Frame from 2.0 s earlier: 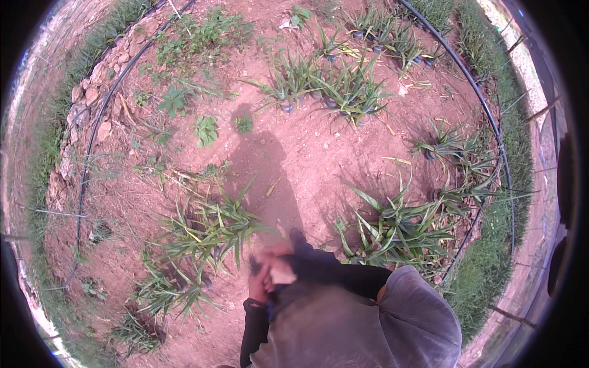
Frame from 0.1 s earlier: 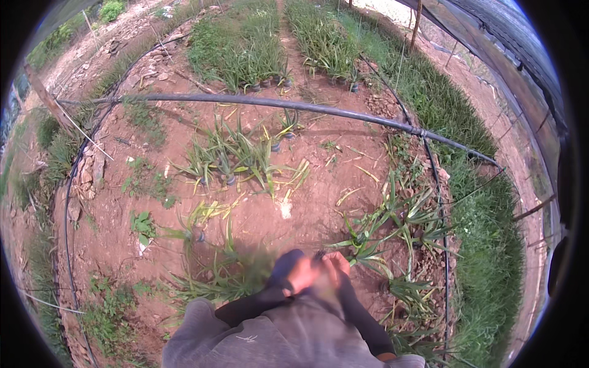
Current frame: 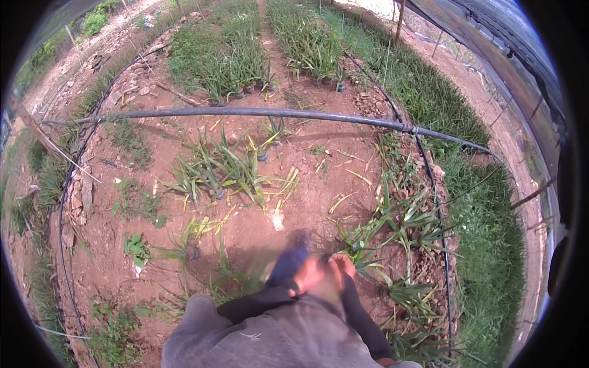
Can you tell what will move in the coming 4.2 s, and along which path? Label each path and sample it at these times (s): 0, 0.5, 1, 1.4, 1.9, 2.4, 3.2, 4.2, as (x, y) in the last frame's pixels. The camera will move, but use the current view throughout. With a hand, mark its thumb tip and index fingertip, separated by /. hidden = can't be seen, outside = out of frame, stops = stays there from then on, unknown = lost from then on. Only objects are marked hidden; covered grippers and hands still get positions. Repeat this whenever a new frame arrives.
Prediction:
bundle of black wire ties: (324, 260) (338, 162) (359, 117) (387, 99) (422, 100) (450, 116) (488, 161) (490, 182)
left hand: (330, 268)/(326, 270) (343, 166)/(340, 172) (362, 120)/(359, 126) (391, 103)/(386, 106) (422, 102)/(419, 104) (449, 118)/(446, 118) (487, 162)/(486, 164) (487, 179)/(487, 180)
right hand: (332, 260)/(332, 259) (346, 162)/(345, 165) (366, 115)/(368, 116) (400, 105)/(402, 108) (439, 115)/(440, 119) (442, 129)/(442, 132) (481, 180)/(483, 188) (486, 182)/(486, 184)

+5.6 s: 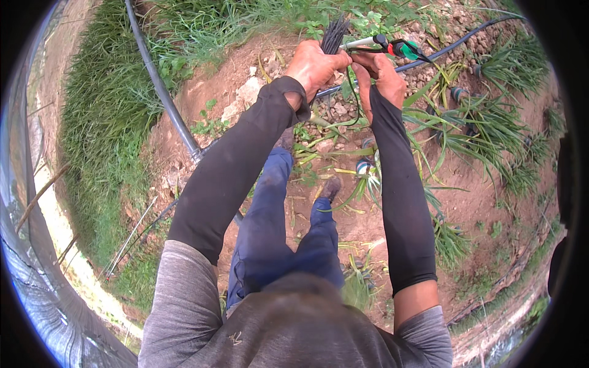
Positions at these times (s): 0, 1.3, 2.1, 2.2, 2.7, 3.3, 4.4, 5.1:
bundle of black wire ties: (331, 41) (319, 45) (348, 91) (348, 90) (343, 74) (316, 48) (313, 63) (325, 44)
green-headed sprinkler on white stake: (391, 47) (408, 58) (427, 53) (425, 54) (414, 63) (394, 57) (398, 47) (401, 50)
left hand: (352, 60)/(347, 61) (342, 53)/(341, 64) (356, 59)/(367, 68) (357, 60)/(367, 67) (360, 61)/(360, 64) (338, 59)/(337, 64) (330, 43)/(346, 44) (347, 32)/(353, 41)
right hand: (358, 66)/(362, 51) (353, 65)/(363, 64) (376, 60)/(382, 56) (376, 61)/(383, 56) (372, 61)/(379, 56) (363, 58)/(366, 52) (357, 44)/(358, 42) (363, 49)/(363, 43)

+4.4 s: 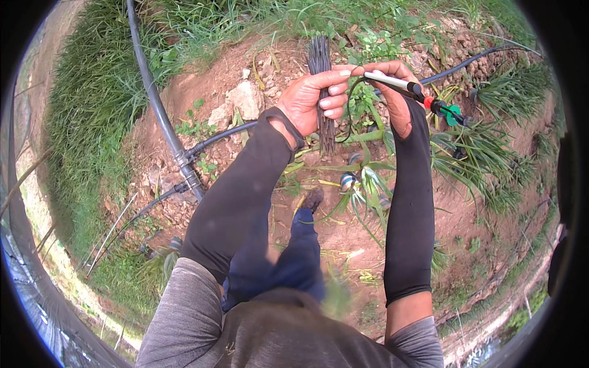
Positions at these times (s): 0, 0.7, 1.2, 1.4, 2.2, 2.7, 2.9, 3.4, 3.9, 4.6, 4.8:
bundle of black wire ties: (323, 90) (338, 69) (339, 78) (351, 76) (341, 67) (330, 61) (325, 65) (342, 76) (341, 71) (329, 67) (345, 83)
green-headed sprinkler on white stake: (428, 102) (424, 110) (399, 95) (398, 91) (343, 91) (319, 95) (316, 103) (343, 116) (340, 110) (322, 109) (336, 129)
left hand: (345, 72)/(361, 73) (364, 60)/(368, 69) (361, 89)/(356, 78) (370, 86)/(362, 78) (355, 90)/(352, 74) (344, 82)/(341, 67) (339, 85)/(334, 70) (362, 96)/(360, 80) (356, 91)/(354, 77) (338, 88)/(336, 73) (361, 100)/(363, 85)
right hand: (373, 74)/(373, 71) (377, 80)/(379, 74) (373, 79)/(376, 74) (380, 81)/(381, 70) (380, 86)/(375, 83) (370, 83)/(377, 78) (367, 87)/(374, 83) (373, 91)/(374, 90) (379, 94)/(384, 85) (371, 91)/(376, 84) (368, 88)/(358, 91)

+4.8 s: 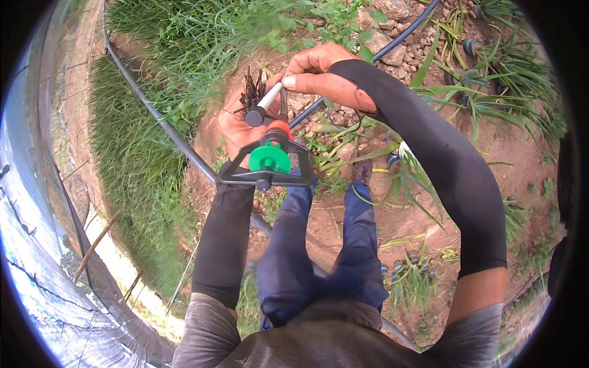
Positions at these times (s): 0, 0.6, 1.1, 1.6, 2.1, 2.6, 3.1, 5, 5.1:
bundle of black wire ties: (252, 94) (247, 86) (247, 91) (262, 100) (269, 90) (254, 101) (226, 208) (302, 306) (299, 307)
green-headed sprinkler on white stake: (271, 145) (261, 131) (261, 133) (267, 126) (273, 107) (318, 95) (279, 97) (280, 87) (280, 87)
left hand: (281, 99)/(278, 80) (278, 95)/(274, 76) (279, 98)/(272, 76) (272, 99)/(269, 93) (283, 92)/(277, 83) (274, 104)/(268, 99) (237, 207)/(233, 200) (306, 307)/(310, 303) (303, 309)/(306, 305)
right hand: (286, 80)/(287, 86) (295, 84)/(288, 77) (289, 86)/(286, 76) (289, 79)/(284, 73) (289, 94)/(284, 70) (302, 98)/(313, 70) (299, 78)/(310, 67) (394, 231)/(395, 225) (387, 235)/(388, 229)

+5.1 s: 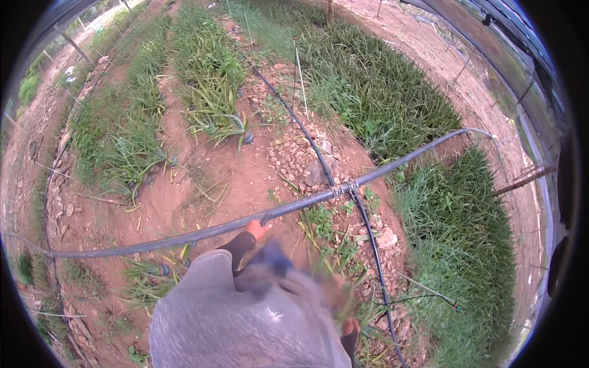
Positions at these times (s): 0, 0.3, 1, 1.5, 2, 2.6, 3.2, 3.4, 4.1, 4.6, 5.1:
bundle of black wire ties: (265, 219) (234, 221) (212, 214) (218, 224) (210, 234) (228, 234) (202, 243) (203, 235) (198, 217) (199, 216) (202, 199)
left hand: (267, 227)/(261, 225) (245, 222)/(243, 226) (221, 218)/(222, 222) (227, 231)/(227, 234) (222, 240)/(221, 239) (237, 230)/(237, 229) (211, 243)/(211, 244) (211, 235)/(212, 237) (205, 219)/(206, 221) (206, 218)/(207, 220) (207, 191)/(211, 192)
right hand: (349, 316)/(347, 316) (348, 281)/(347, 279) (217, 210)/(223, 210) (209, 238)/(217, 235) (208, 239)/(213, 234) (212, 232)/(217, 230) (327, 236)/(333, 236) (343, 245)/(349, 247) (346, 285)/(350, 290) (320, 288)/(324, 295) (305, 281)/(308, 289)

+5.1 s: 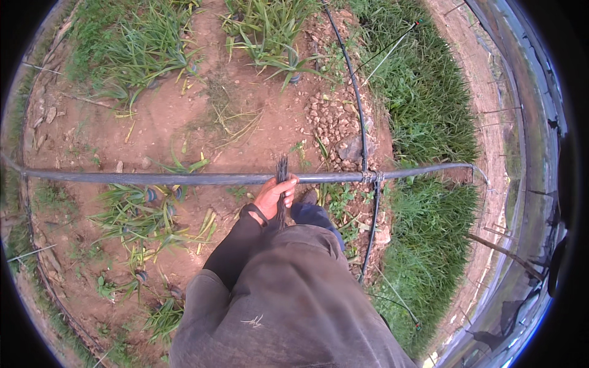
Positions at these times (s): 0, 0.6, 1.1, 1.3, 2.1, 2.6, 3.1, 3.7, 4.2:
bundle of black wire ties: (282, 187) (380, 184) (394, 176) (399, 163) (360, 24) (364, 24) (382, 23) (403, 29) (398, 32)
left hand: (295, 181)/(297, 181) (391, 189)/(388, 187) (398, 188)/(394, 173) (399, 175)/(398, 165) (366, 28)/(362, 34) (373, 30)/(367, 34) (388, 30)/(385, 30) (402, 30)/(400, 30) (396, 34)/(393, 34)
right hand: (362, 299)/(361, 305) (393, 185)/(397, 180) (418, 171)/(417, 170) (425, 158)/(424, 159) (367, 37)/(367, 37) (374, 45)/(373, 46) (409, 51)/(409, 52) (405, 41)/(404, 40) (405, 41)/(404, 40)

